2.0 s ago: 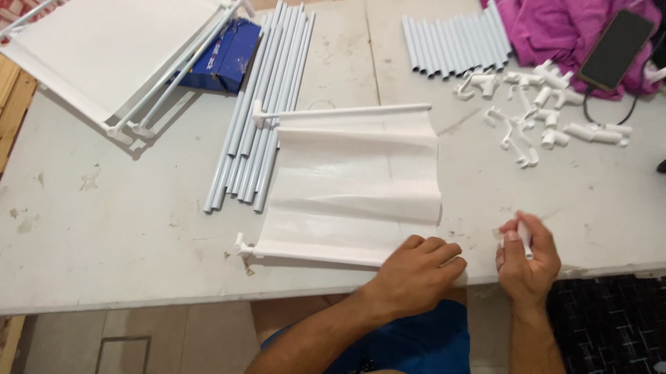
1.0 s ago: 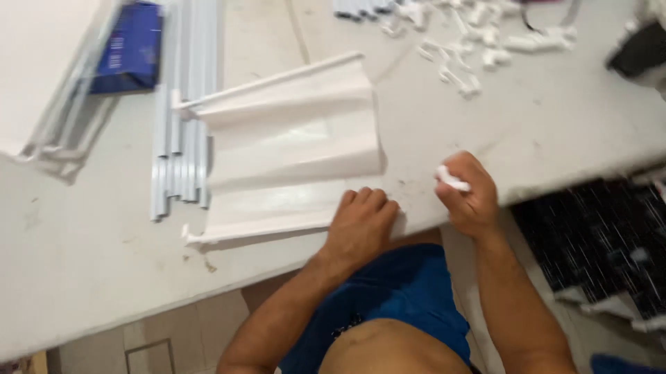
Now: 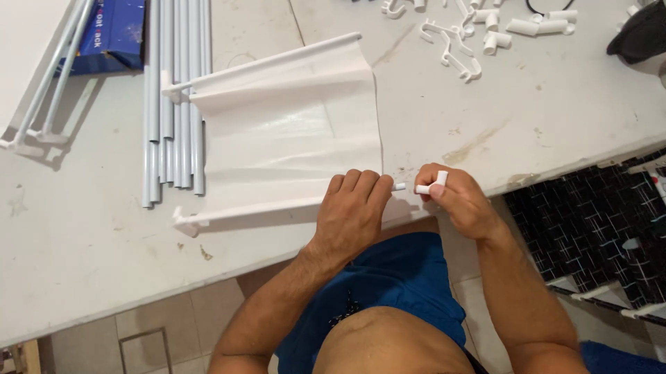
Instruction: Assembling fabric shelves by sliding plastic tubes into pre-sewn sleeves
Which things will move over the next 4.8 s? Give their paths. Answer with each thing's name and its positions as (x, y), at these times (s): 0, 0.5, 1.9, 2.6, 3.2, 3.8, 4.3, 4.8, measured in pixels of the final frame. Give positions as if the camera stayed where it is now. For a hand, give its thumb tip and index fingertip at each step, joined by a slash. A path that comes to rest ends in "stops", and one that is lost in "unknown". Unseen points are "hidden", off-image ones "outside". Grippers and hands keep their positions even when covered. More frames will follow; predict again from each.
white fabric shelf with sleeved tubes: (286, 140) (289, 133) (300, 141) (304, 146) (306, 143) (314, 146) (309, 151) (307, 146)
white plastic corner connector: (433, 184) (416, 176) (436, 180) (446, 181) (440, 176) (436, 182) (432, 181) (430, 183)
left hand: (386, 189)/(384, 189) (378, 188)/(378, 187) (171, 241)/(193, 237) (169, 237)/(179, 243) (172, 237)/(181, 239) (207, 232)/(214, 226) (205, 232)/(208, 226) (211, 232)/(210, 229)
right hand: (428, 185)/(420, 197) (410, 177)/(405, 191) (428, 185)/(421, 191) (440, 173)/(431, 181) (429, 167)/(428, 179) (436, 153)/(425, 151) (443, 161)/(433, 148) (439, 159)/(430, 154)

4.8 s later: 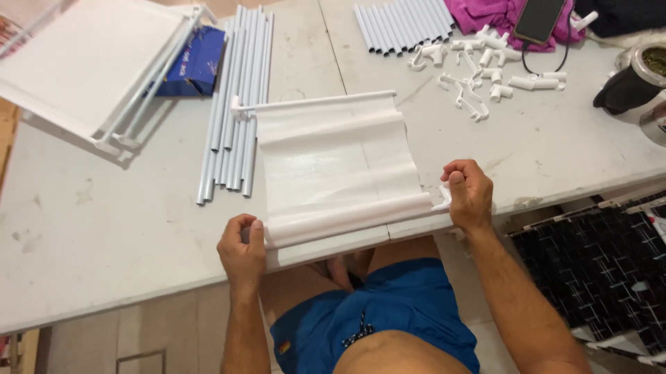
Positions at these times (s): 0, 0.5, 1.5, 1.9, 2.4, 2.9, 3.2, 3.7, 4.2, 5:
white fabric shelf with sleeved tubes: (335, 168) (333, 173) (330, 182) (339, 181) (336, 181) (336, 181) (336, 181) (336, 181) (342, 174) (340, 168)
white plastic corner connector: (506, 55) (506, 55) (506, 56) (506, 56) (436, 64) (431, 76) (431, 72) (434, 82) (426, 94) (409, 95)
left hand: (257, 222)/(255, 221) (258, 221)/(258, 220) (254, 219)/(255, 215) (248, 218)/(251, 217) (223, 199)/(228, 196) (217, 198)/(216, 198) (215, 192)/(216, 192) (358, 94)/(357, 90) (243, 94)/(259, 86) (239, 78)/(247, 86)
right hand: (454, 171)/(446, 172) (459, 174)/(448, 172) (493, 101)/(494, 93) (514, 61)/(501, 58) (440, 68)/(444, 49) (431, 82)/(427, 67) (428, 81)/(437, 55) (429, 82)/(428, 73) (410, 87)/(416, 90) (396, 95)/(391, 90)

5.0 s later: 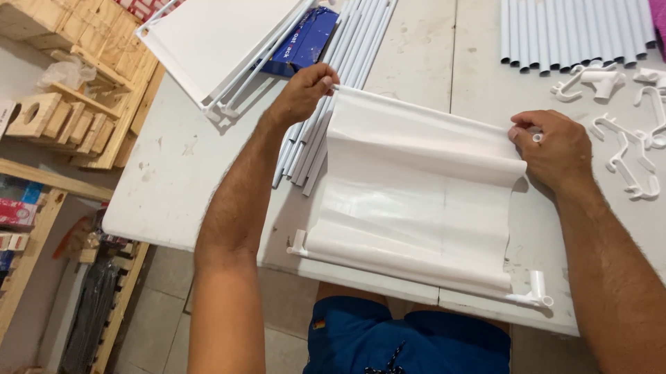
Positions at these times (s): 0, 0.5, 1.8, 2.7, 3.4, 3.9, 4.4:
white fabric shelf with sleeved tubes: (416, 192) (418, 189) (403, 186) (403, 180) (402, 185) (402, 186) (406, 192)
white plastic corner connector: (535, 137) (545, 135) (568, 125) (579, 110) (574, 117) (583, 118) (578, 122)
left hand: (329, 78)/(335, 87) (335, 70)/(345, 82) (327, 81)/(329, 80) (318, 79)/(320, 81) (316, 85)/(317, 89) (320, 81)/(316, 88) (320, 101)/(321, 102)
right hand: (516, 132)/(512, 123) (518, 134)/(519, 118) (557, 125)/(572, 102) (576, 109)/(571, 94) (562, 121)/(567, 96) (557, 148)/(571, 107) (551, 148)/(578, 92)

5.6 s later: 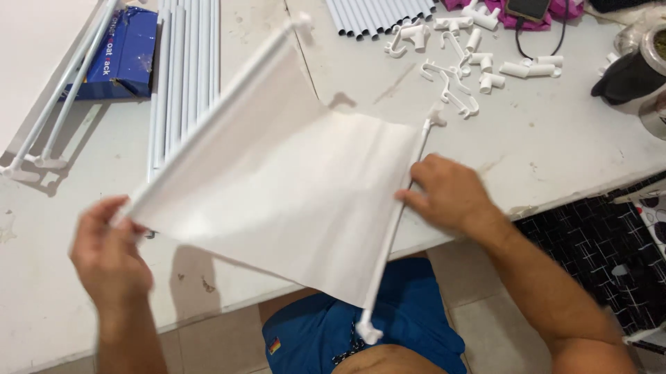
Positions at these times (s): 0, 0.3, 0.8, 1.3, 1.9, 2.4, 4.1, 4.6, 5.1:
white fabric shelf with sleeved tubes: (302, 187) (321, 192) (347, 161) (306, 187) (263, 206) (279, 179) (301, 160) (277, 168) (269, 163)
white plastic corner connector: (435, 116) (425, 110) (389, 41) (400, 37) stops
white plastic corner connector: (300, 23) (280, 50) (257, 71) (200, 86) (183, 95) (189, 92) hidden hidden hidden
long pale blue-white tube: (215, 52) (215, 52) (215, 52) (215, 52) (238, 89) (376, 65) (387, 226) hidden hidden
left hand: (126, 221)/(121, 200) (189, 278)/(188, 255) (283, 277)/(263, 247) (267, 279)/(248, 239) (255, 286)/(249, 252) (237, 267)/(238, 232) (202, 233)/(237, 202) (175, 252)/(223, 216) (175, 257)/(226, 218)
right hand: (393, 195)/(412, 184) (403, 160)/(420, 156) (407, 93)/(416, 89) (248, 133)/(237, 126) (213, 105)/(218, 92) (361, 97)/(359, 87) (460, 236)/(455, 229) unknown

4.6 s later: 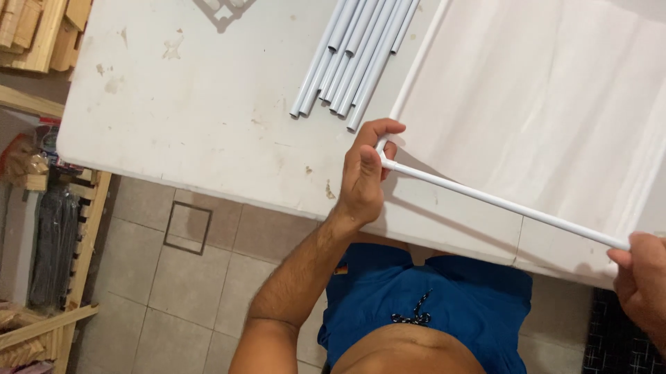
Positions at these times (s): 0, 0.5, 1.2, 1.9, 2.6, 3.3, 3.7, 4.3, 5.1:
white fabric shelf with sleeved tubes: (536, 109) (538, 98) (562, 96) (558, 95) (561, 95) (564, 95) (559, 92) (543, 93) (543, 91)
long pale blue-white tube: hidden hidden (524, 208) (528, 221) (537, 219) (532, 211) (521, 206) (503, 215) (508, 204)
left hand: (366, 148)/(405, 132) (368, 154)/(411, 136) (409, 161)/(405, 150) (389, 148)/(381, 144) (383, 147)/(376, 142) (368, 141)/(362, 136) (368, 143)/(362, 139) (371, 148)/(368, 141) (565, 232)/(576, 236)

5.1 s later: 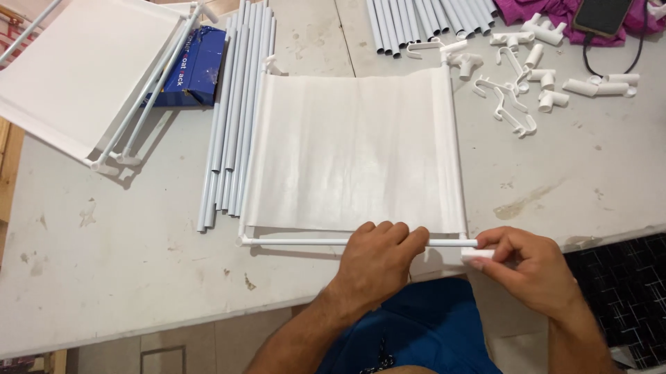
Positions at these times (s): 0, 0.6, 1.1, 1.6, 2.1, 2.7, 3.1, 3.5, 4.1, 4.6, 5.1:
white fabric shelf with sleeved tubes: (354, 154) (355, 150) (361, 146) (363, 150) (361, 154) (384, 137) (377, 126) (375, 131) (408, 139) (445, 161) (413, 156)
white plastic corner connector: (450, 49) (436, 52) (390, 55) hidden hidden hidden hidden hidden (574, 35) (658, 196) (574, 229)
white plastic corner connector: (271, 64) (278, 63) (309, 56) (309, 58) (303, 62) (309, 62) (290, 44) (308, 65) (348, 10) (498, 22) (493, 51)
long pale blue-white tube: (359, 242) (363, 241) (373, 236) (371, 237) (365, 241) (368, 242) (357, 236) (338, 217) (346, 234) (301, 172) (298, 162)
left hand: (408, 245)/(417, 244) (424, 242)/(418, 239) (432, 239)/(430, 233) (433, 240)/(429, 233) (431, 243)/(429, 233) (431, 244)/(436, 242) (427, 246)/(438, 237) (440, 231)/(436, 217) (444, 275)/(439, 267) (319, 223)/(322, 228) (282, 197)/(283, 184)
right hand: (475, 260)/(495, 267) (458, 256)/(463, 245) (510, 227)/(494, 233) (510, 233)/(495, 238) (505, 233)/(492, 235) (478, 253)/(487, 242) (505, 260)/(487, 235) (526, 228)/(506, 200) (557, 206)/(554, 158) (616, 226)/(619, 182) (629, 229)/(590, 232)

